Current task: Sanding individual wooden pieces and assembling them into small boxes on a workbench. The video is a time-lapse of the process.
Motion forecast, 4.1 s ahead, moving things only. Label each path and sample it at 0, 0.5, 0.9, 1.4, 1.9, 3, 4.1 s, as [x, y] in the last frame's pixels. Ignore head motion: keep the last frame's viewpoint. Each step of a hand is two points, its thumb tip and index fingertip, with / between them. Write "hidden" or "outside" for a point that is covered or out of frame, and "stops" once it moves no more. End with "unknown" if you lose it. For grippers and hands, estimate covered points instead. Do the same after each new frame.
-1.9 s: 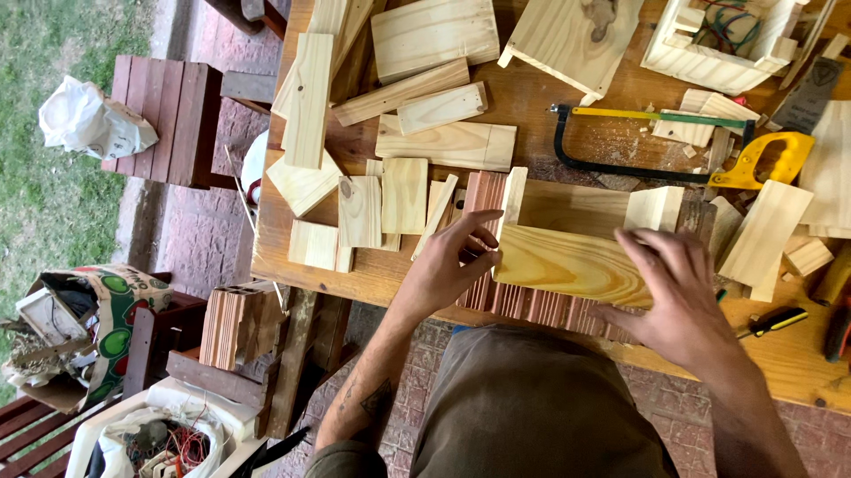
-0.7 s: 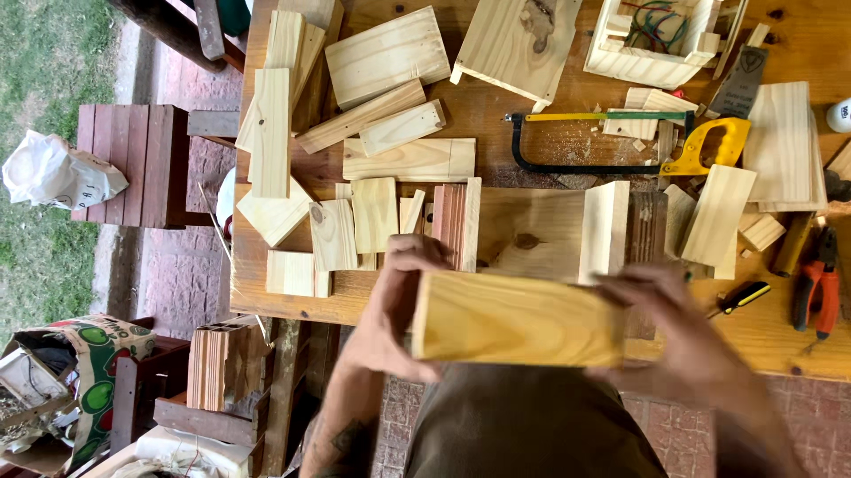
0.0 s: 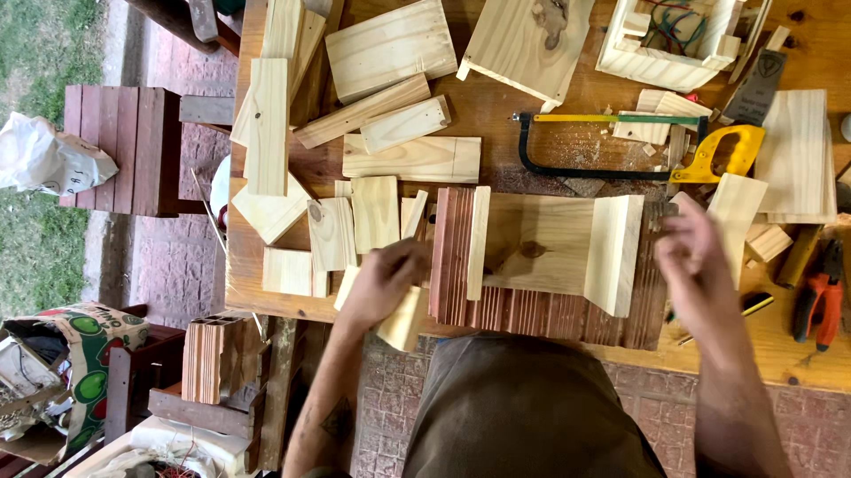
long yellow-grained pine plank: [388, 311] [409, 330] stops
small pine side panel: [479, 243] [474, 237] [470, 279] [474, 268] [482, 265] [485, 257] [473, 270]
left hand: [420, 258]/[426, 272] [475, 295]/[462, 256] [469, 305]/[435, 324] [443, 280]/[467, 251] [453, 278]/[475, 241] [461, 275]/[478, 243] [461, 272]/[474, 245]
right hand: [660, 241]/[675, 203] [674, 237]/[682, 209] [490, 304]/[490, 238] [473, 307]/[490, 213] [470, 299]/[493, 207] [469, 285]/[498, 205] [479, 301]/[491, 214]

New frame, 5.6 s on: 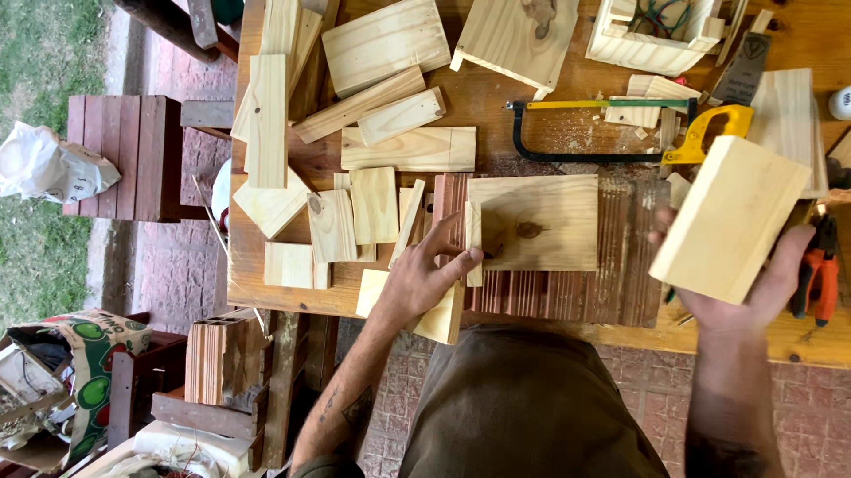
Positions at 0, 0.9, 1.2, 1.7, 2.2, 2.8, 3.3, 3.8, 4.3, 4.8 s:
long yellow-grained pine plank: [412, 308] [412, 308] [412, 308] [412, 308] [412, 308] [412, 308] [412, 308] [412, 308] [412, 308] [359, 320]
small pine side panel: [473, 244] [474, 244] [475, 242] [473, 255] [463, 262] [465, 259] [466, 249] [467, 242] [469, 240] [467, 228]
wider pine side panel: [729, 219] [619, 248] [621, 248] [621, 249] [621, 247] [619, 246] [622, 243] [625, 242] [623, 241] [618, 220]
left hand: [477, 252]/[459, 213] [478, 260]/[461, 215] [484, 275]/[457, 202] [473, 308]/[457, 211] [464, 272]/[468, 219] [465, 264]/[463, 209] [468, 263]/[458, 231] [480, 258]/[463, 215] [482, 290]/[449, 196] [403, 263]/[415, 239]
right hand: [780, 224]/[719, 174] [598, 290]/[631, 194] [600, 284]/[627, 191] [599, 278]/[621, 191] [602, 273]/[616, 191] [602, 276]/[617, 194] [597, 277]/[616, 195] [592, 273]/[610, 198] [627, 303]/[660, 204] [622, 330]/[626, 277]

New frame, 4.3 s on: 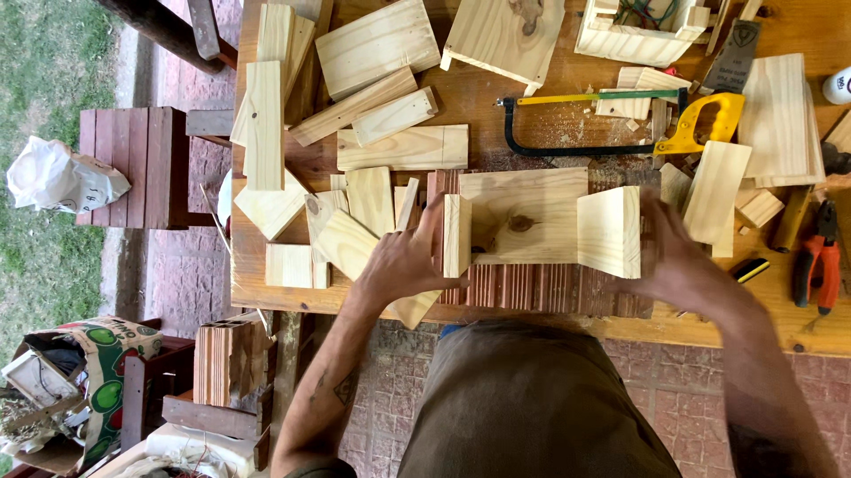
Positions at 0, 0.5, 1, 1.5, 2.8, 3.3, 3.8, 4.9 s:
long yellow-grained pine plank: [362, 258] [343, 313] [554, 247] [548, 249] [530, 261] [533, 259] [538, 268] [537, 280]
small pine side panel: [456, 235] [453, 224] [453, 224] [453, 224] [457, 255] [448, 252] [453, 214] [462, 215]
wider pine side panel: [610, 232] [600, 211] stops
left hand: [471, 284]/[437, 194] [384, 256]/[395, 232] [401, 248]/[407, 216] [442, 255]/[430, 222] [485, 302]/[468, 194] [483, 305]/[474, 212] [476, 304]/[469, 218] [480, 304]/[464, 212]
right hand: [618, 295]/[646, 196] [600, 317]/[604, 265] [668, 248]/[670, 204] [641, 281]/[654, 184] [560, 289]/[544, 220] [574, 295]/[564, 208] [637, 329]/[645, 216] [628, 333]/[630, 240]

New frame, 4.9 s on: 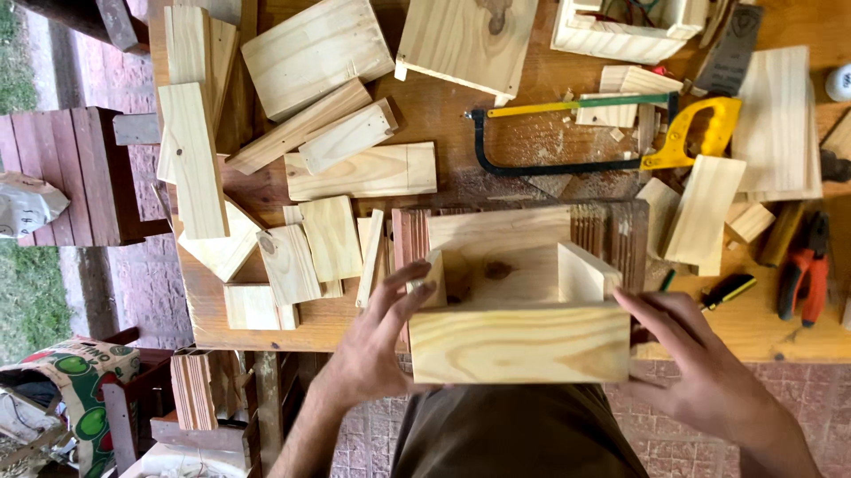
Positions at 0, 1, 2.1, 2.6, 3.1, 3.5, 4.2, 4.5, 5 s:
long yellow-grained pine plank: [520, 344] [535, 367] [538, 384] [534, 369] [540, 361] [541, 362] [539, 359] [537, 354] [532, 348]
small pine side panel: [432, 279] [434, 286] [432, 309] [433, 288] [433, 285] [434, 286] [431, 281] [426, 288] [426, 288]
left hand: [458, 384]/[432, 286] [424, 354]/[419, 324] [407, 312]/[430, 258] [439, 395]/[413, 287] [449, 393]/[418, 305] [452, 385]/[421, 309] [445, 403]/[414, 308] [426, 394]/[408, 313] [406, 340]/[409, 315]
right hand: [618, 388]/[620, 295] [637, 409]/[633, 325] [635, 416]/[633, 328] [637, 412]/[634, 326] [629, 394]/[640, 316] [630, 392]/[639, 317] [626, 394]/[636, 312] [625, 392]/[642, 307] [623, 389]/[643, 307]

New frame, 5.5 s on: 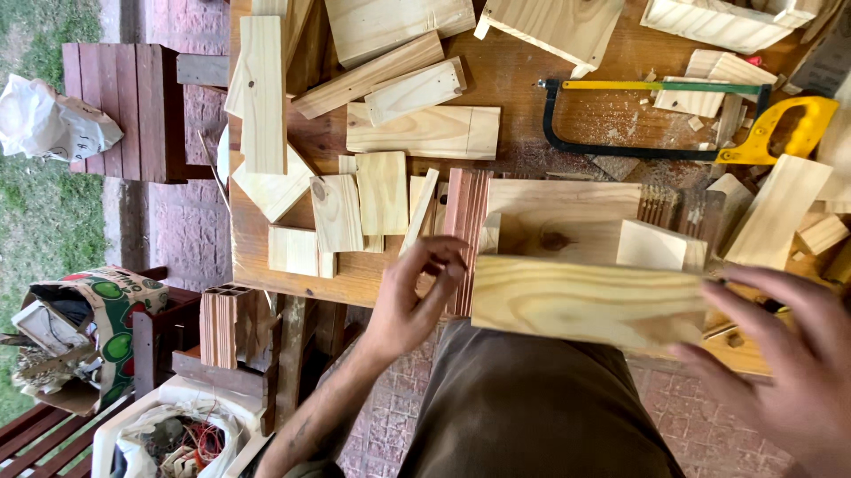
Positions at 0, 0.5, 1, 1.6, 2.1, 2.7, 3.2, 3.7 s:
long yellow-grained pine plank: [588, 303] [605, 303] [640, 384] [780, 312] [655, 360] [660, 382] [659, 383] [634, 357]
left hand: [454, 269]/[464, 251] [412, 259]/[429, 241] [540, 341]/[537, 281] [544, 346]/[557, 293] [520, 367]/[518, 322] [529, 386]/[527, 348] [521, 382]/[518, 337] [544, 384]/[525, 322]
right hand: [666, 348]/[700, 278] [622, 367]/[629, 268] [720, 371]/[587, 332] [826, 378]/[742, 221] [813, 395]/outside outside outside [596, 364]/[574, 363]

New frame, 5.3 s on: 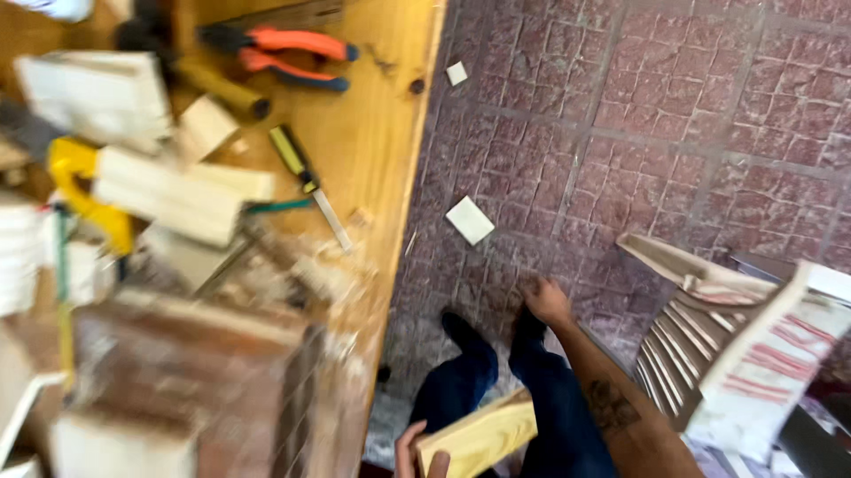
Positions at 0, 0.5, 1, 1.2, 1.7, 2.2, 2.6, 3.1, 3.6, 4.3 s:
long yellow-grained pine plank: [479, 436] [441, 382] [413, 344] [403, 329] outside outside outside outside outside outside
wider pine side panel: [469, 220] [472, 226] [470, 235] [461, 244] [480, 335] [363, 364] [53, 442] [79, 442] [88, 423] outside
right hand: [519, 287]/[529, 282] [473, 250]/[476, 230] [463, 243]/[476, 229] [459, 248]/[473, 241] [500, 308]/[487, 297] [442, 369]/[397, 286] [189, 455]/[155, 355] [196, 442]/[109, 363] [188, 422]/[101, 382] outside

